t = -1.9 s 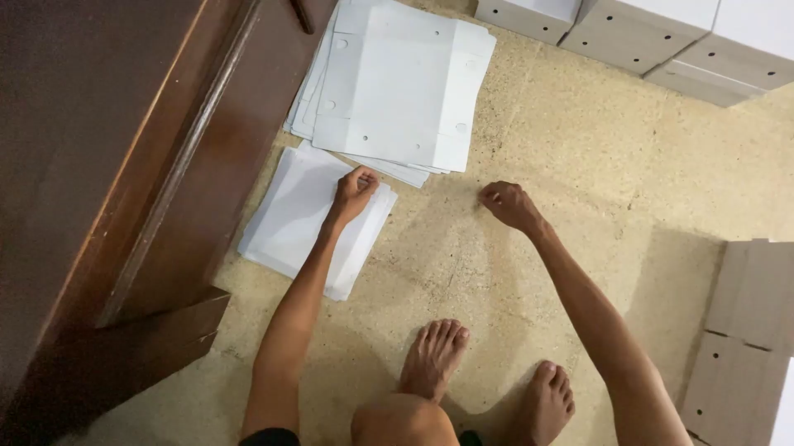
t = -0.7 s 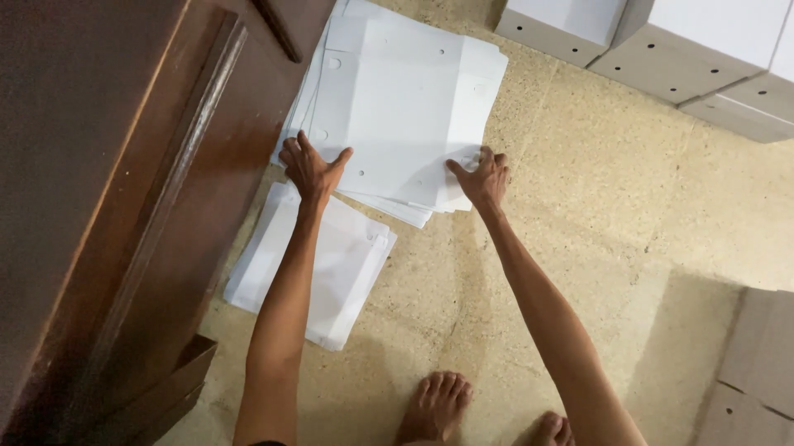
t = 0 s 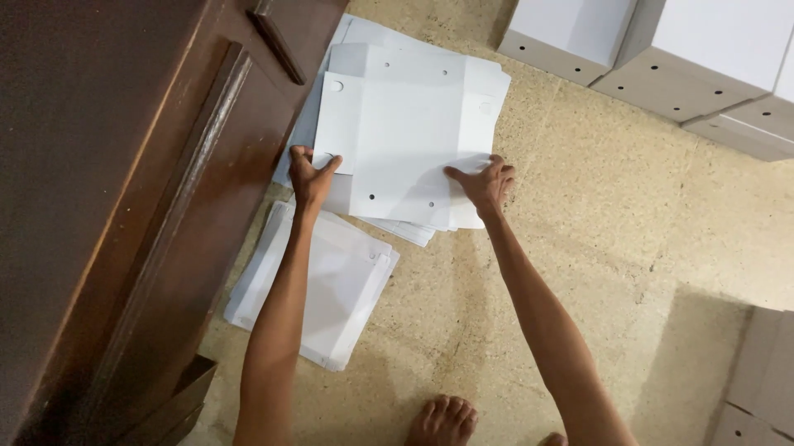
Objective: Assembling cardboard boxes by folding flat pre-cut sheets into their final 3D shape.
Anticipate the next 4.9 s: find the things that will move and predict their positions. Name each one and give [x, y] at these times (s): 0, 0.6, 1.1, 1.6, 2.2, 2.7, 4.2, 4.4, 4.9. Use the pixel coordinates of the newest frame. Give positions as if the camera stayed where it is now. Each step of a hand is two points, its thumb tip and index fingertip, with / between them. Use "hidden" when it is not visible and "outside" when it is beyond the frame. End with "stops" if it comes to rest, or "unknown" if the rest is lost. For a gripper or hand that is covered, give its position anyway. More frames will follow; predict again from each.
white and gray pre-cut cardboard box sheet: [407, 134] [414, 138] [434, 152] [477, 203] [568, 368] [562, 347] [673, 405] outside [594, 355]
left hand: [338, 156]/[310, 152] [345, 161]/[328, 150] [350, 179]/[337, 166] [370, 229]/[351, 207] [477, 349]/[454, 317] [477, 342]/[465, 316] [623, 383]/[602, 324] outside/[672, 371] [502, 314]/[481, 287]
right hand: [448, 165]/[489, 159] [458, 164]/[492, 165] [500, 171]/[516, 159] [562, 221]/[577, 201] [614, 376]/[627, 363] [608, 378]/[629, 363] outside/[744, 423] outside [502, 374]/[497, 354]

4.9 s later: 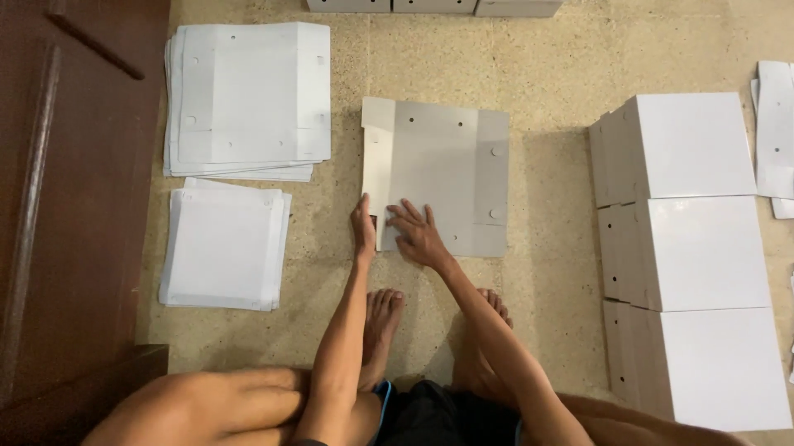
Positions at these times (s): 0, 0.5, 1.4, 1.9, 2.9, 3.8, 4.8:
white and gray pre-cut cardboard box sheet: [434, 177] [426, 178] [419, 184] [421, 181] [420, 181] [420, 179] [418, 187]
left hand: [371, 187]/[361, 185] [379, 212]/[362, 190] [415, 192]/[397, 170] [407, 170]/[402, 158] [407, 172]/[399, 149] [418, 177]/[409, 151] [422, 186]/[411, 155]
right hand: [398, 239]/[387, 225] [467, 214]/[484, 187] [440, 198]/[455, 172] [445, 171]/[452, 159] [445, 161]/[452, 140] [428, 171]/[432, 145] [424, 184]/[433, 159]

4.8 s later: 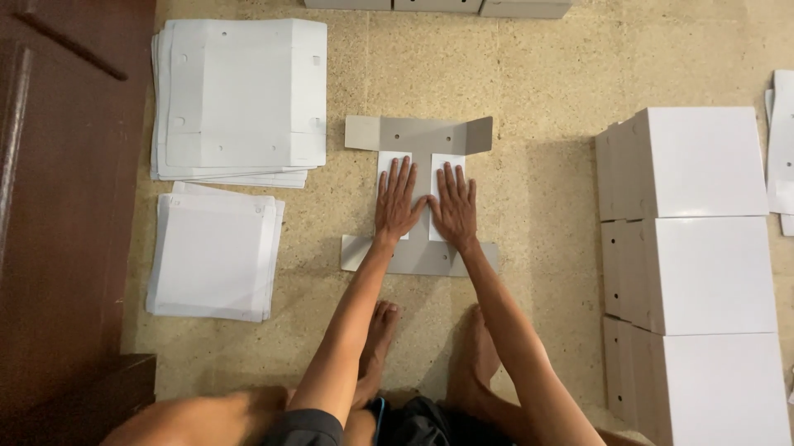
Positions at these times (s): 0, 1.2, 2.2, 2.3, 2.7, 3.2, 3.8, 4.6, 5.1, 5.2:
left hand: [426, 196]/[416, 164] [402, 279]/[388, 258] [398, 269]/[380, 251] [396, 257]/[371, 237] [386, 219]/[376, 223] [386, 200]/[368, 193] [422, 225]/[418, 231] [393, 223]/[394, 227] stops
right hand: [429, 195]/[438, 168] [441, 284]/[457, 262] [450, 268]/[464, 256] [452, 258]/[471, 248] [457, 229]/[476, 228] [467, 212]/[475, 215] [424, 222]/[425, 208] [427, 231]/[424, 222] [419, 229]/[416, 222] [426, 229]/[423, 222]

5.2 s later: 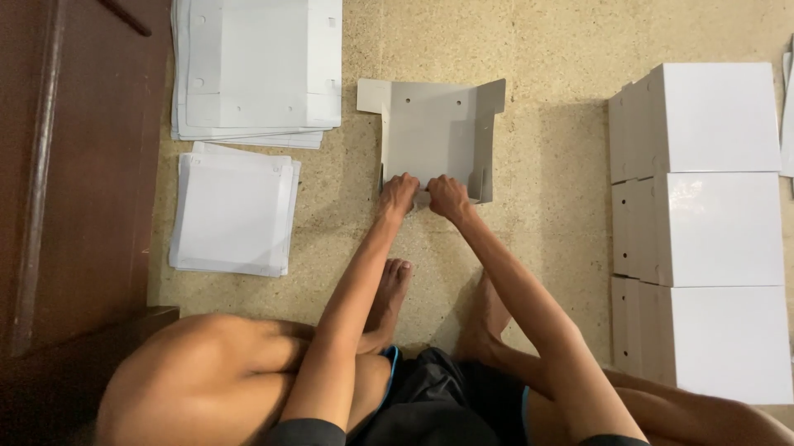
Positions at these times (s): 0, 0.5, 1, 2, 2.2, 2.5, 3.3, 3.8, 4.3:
right hand: [440, 198]/[437, 193] [432, 201]/[430, 195] [442, 206]/[439, 199] [449, 209]/[449, 202] [443, 212]/[444, 202] [431, 208]/[431, 197] [449, 209]/[448, 204] [434, 209]/[433, 200] [426, 208]/[428, 203]

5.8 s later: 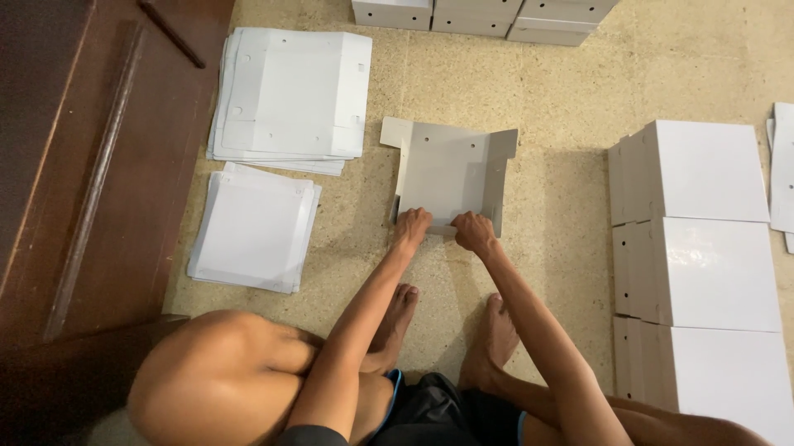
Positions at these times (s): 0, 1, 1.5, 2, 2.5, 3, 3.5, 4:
white and gray pre-cut cardboard box sheet: [447, 185] [459, 194] stops
left hand: [430, 220]/[422, 223] [428, 213]/[414, 210] [412, 216]/[408, 217] [407, 220]/[403, 212] [412, 220]/[405, 214] stops
right hand: [462, 234]/[458, 228] [415, 238]/[425, 231] [410, 238]/[419, 223] stops

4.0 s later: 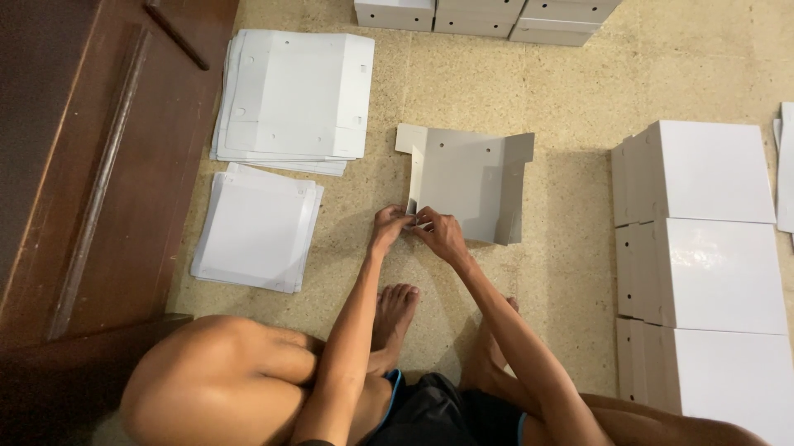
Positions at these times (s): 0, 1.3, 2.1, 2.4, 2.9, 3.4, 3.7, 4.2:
left hand: [416, 217]/[411, 210] [411, 215]/[406, 211] [411, 215]/[403, 206] [422, 213]/[413, 201] [416, 210]/[411, 194] [448, 228]/[443, 232] stops
right hand: [413, 231]/[419, 219] [416, 228]/[420, 216] [416, 229]/[423, 223] [418, 231]/[423, 226] [484, 242]/[479, 237] [486, 243]/[482, 237] [477, 243]/[474, 237] [485, 246]/[487, 239]

